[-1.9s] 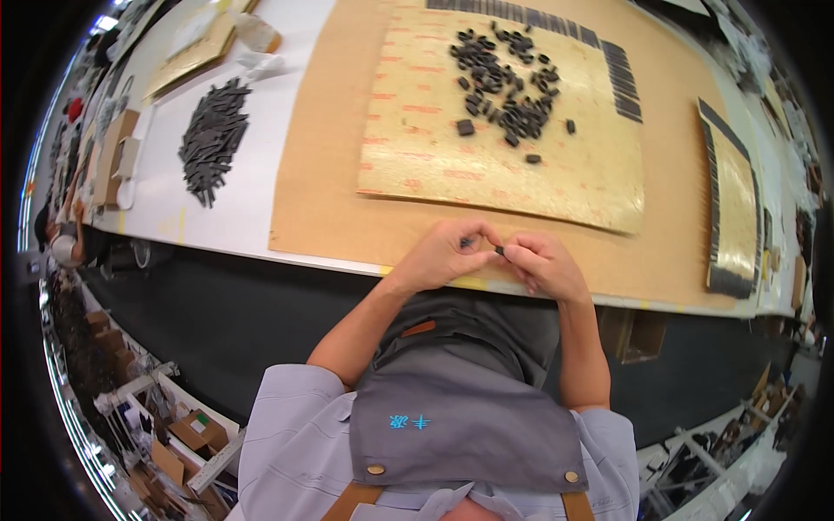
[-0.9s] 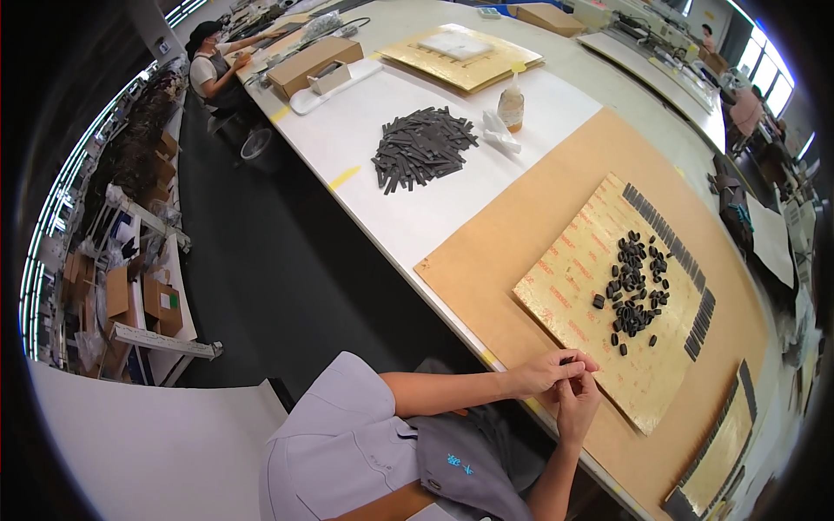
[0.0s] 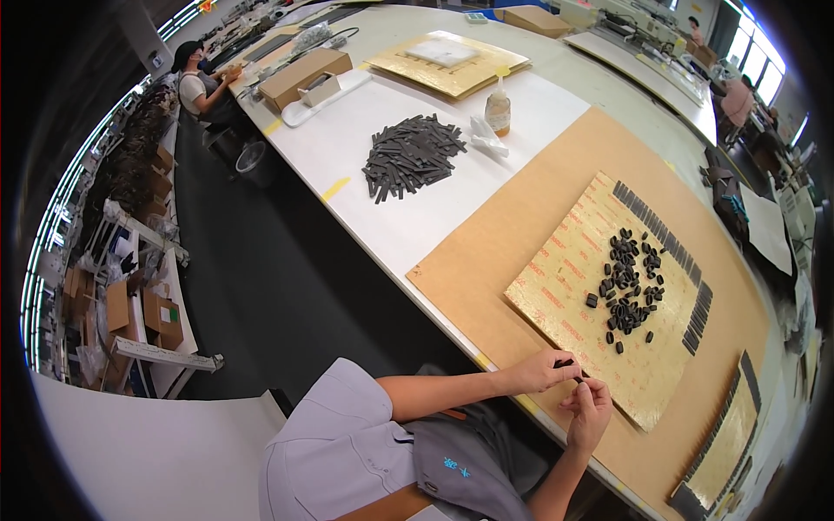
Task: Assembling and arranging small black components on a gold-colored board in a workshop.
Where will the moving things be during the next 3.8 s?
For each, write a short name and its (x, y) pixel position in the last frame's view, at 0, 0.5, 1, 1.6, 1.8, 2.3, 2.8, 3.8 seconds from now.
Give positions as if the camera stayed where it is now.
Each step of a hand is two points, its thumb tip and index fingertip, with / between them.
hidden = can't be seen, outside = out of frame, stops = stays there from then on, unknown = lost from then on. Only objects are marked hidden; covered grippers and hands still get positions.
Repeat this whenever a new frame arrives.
small black strip loop: (579, 379) (575, 385) (567, 397) (559, 392) stops
small black strip loop: (563, 363) (563, 366) (562, 380) (552, 372) stops
left hand: (579, 369)/(577, 377) (577, 377)/(572, 379) (566, 394)/(558, 392) (560, 390)/(552, 391) stops
right hand: (585, 383)/(583, 383) (578, 385)/(579, 384) (568, 397)/(569, 398) (565, 396)/(564, 394) (569, 400)/(569, 394) stops

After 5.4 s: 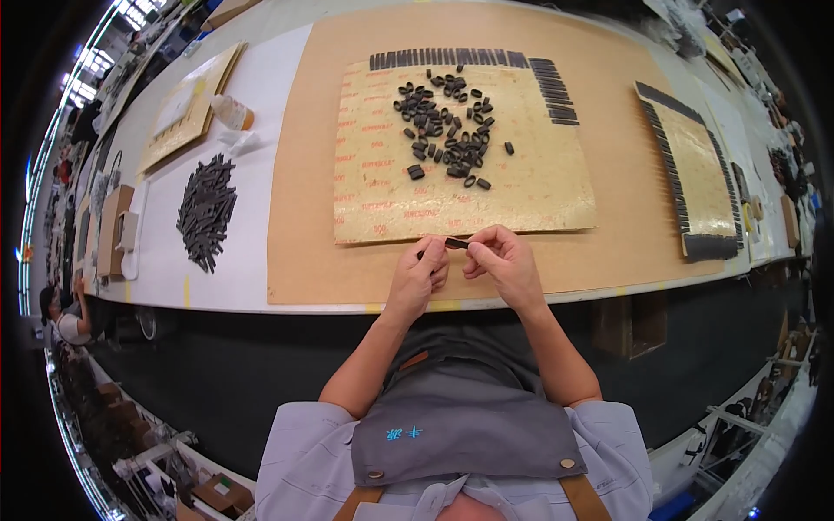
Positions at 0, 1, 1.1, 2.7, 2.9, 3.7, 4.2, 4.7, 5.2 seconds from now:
small black strip loop: (421, 254) (468, 277) (465, 275) (459, 274) (459, 273) (461, 273) (476, 274) (468, 271) (450, 265)
left hand: (431, 241)/(448, 245) (467, 276)/(464, 277) (464, 276)/(461, 277) (458, 274)/(455, 281) (458, 274)/(455, 281) (460, 272)/(457, 280) (472, 279)/(467, 282) (469, 276)/(461, 276) (455, 275)/(458, 264)
right hand: (471, 247)/(470, 247) (478, 271)/(479, 272) (475, 271)/(477, 272) (469, 271)/(473, 268) (469, 270)/(472, 269) (469, 272)/(473, 269) (479, 270)/(483, 271) (474, 268)/(476, 277) (464, 261)/(463, 277)

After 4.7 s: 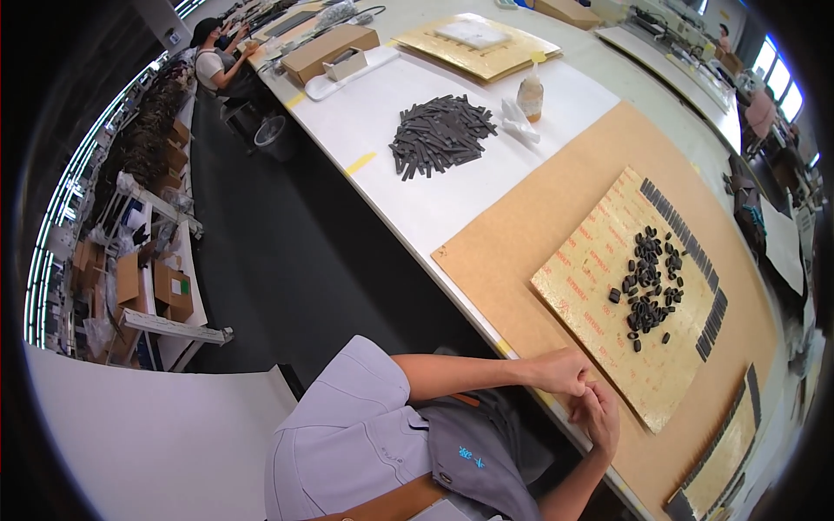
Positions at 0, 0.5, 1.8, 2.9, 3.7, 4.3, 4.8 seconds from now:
small black strip loop: (585, 386) (577, 374) (585, 384) (602, 367) (642, 338) stops
small black strip loop: (568, 356) (566, 353) (572, 367) (590, 364) (598, 377) (581, 380) (580, 385)
left hand: (578, 388)/(572, 382) (577, 380)/(583, 374) (581, 386)/(584, 381) (603, 369)/(612, 375) (593, 376)/(591, 375) (579, 380)/(574, 379) (580, 381)/(575, 382)
right hand: (586, 387)/(578, 393) (589, 377)/(575, 385) (595, 381)/(583, 386) (589, 369)/(591, 362) (601, 379)/(601, 380) (587, 382)/(585, 383) (585, 388)/(585, 386)

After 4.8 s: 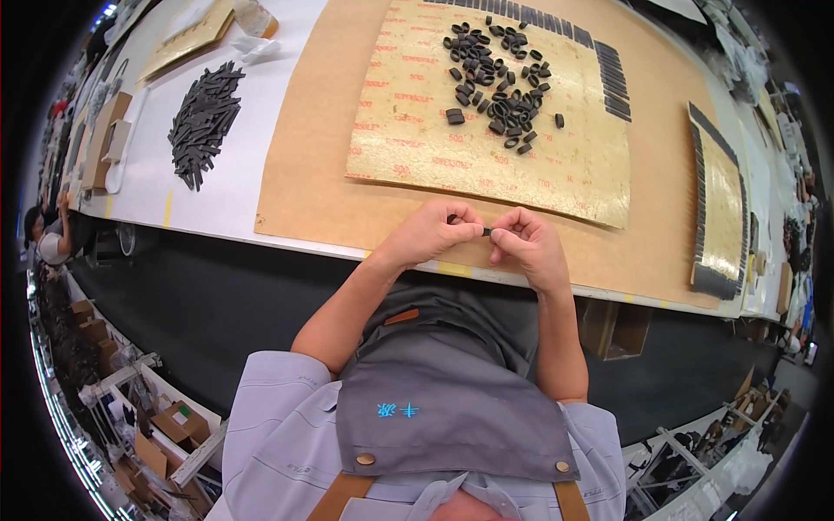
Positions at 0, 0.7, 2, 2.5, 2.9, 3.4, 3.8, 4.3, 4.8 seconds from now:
small black strip loop: (487, 232) (495, 232) (485, 232) (485, 234) (481, 241) (489, 229) (498, 232) (534, 144) hidden
small black strip loop: (452, 218) (456, 215) (458, 217) (459, 219) (458, 226) hidden hidden hidden (494, 206)
left hand: (483, 230)/(480, 233) (482, 227)/(476, 232) (480, 230)/(473, 236) (480, 233)/(475, 237) (477, 241)/(473, 244) (478, 232)/(481, 225) (490, 242)/(494, 232) (469, 187)/(494, 186) (486, 193)/(500, 191)
right hand: (496, 231)/(496, 229) (506, 235)/(497, 226) (493, 232)/(496, 224) (490, 233)/(492, 223) (485, 245)/(487, 259) (501, 223)/(490, 243) (505, 232)/(502, 250) (528, 147)/(531, 156) (507, 207)/(505, 208)

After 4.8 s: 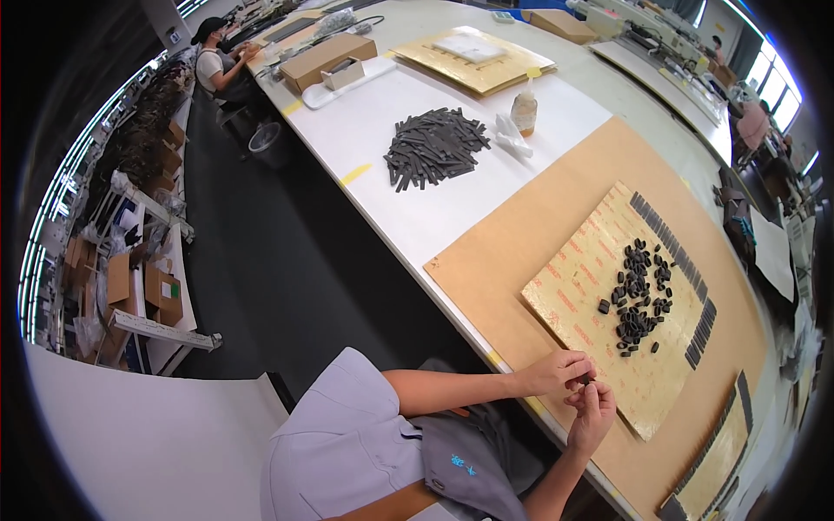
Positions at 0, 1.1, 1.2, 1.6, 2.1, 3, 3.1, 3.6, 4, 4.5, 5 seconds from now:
small black strip loop: (585, 379) (568, 392) stops
left hand: (589, 367)/(593, 372) (566, 389)/(563, 390) stops
right hand: (592, 385)/(589, 384) (574, 395)/(575, 394) (571, 396)/(572, 394) (571, 395)/(570, 395) (572, 402)/(575, 395) (579, 403)/(580, 396) (579, 403)/(579, 396) (573, 397)/(573, 394) stops

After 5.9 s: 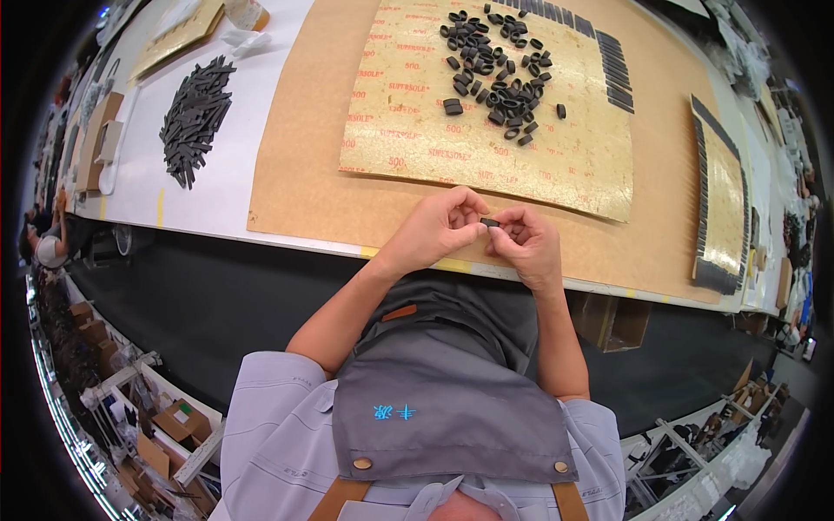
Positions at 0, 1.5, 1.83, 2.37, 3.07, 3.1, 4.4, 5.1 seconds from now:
small black strip loop: (489, 223) (484, 223) (536, 153) hidden hidden hidden hidden hidden
bunch of flat black strips: (620, 103) (620, 103) (620, 103) (620, 103) (638, 116) (637, 114) (604, 91) (549, 115)
left hand: (482, 228)/(480, 221) (478, 229)/(478, 217) (483, 229)/(490, 215) (424, 205)/(420, 175) (515, 202)/(520, 187) (525, 200)/(530, 187) (559, 93)/(581, 125) (569, 115)/(578, 122)
right hand: (491, 231)/(494, 221) (495, 222)/(490, 240) (536, 161)/(539, 172) (627, 116)/(622, 122) (642, 115)/(638, 117) (646, 119)/(642, 120) (617, 106)/(620, 104) (628, 81)/(627, 86)

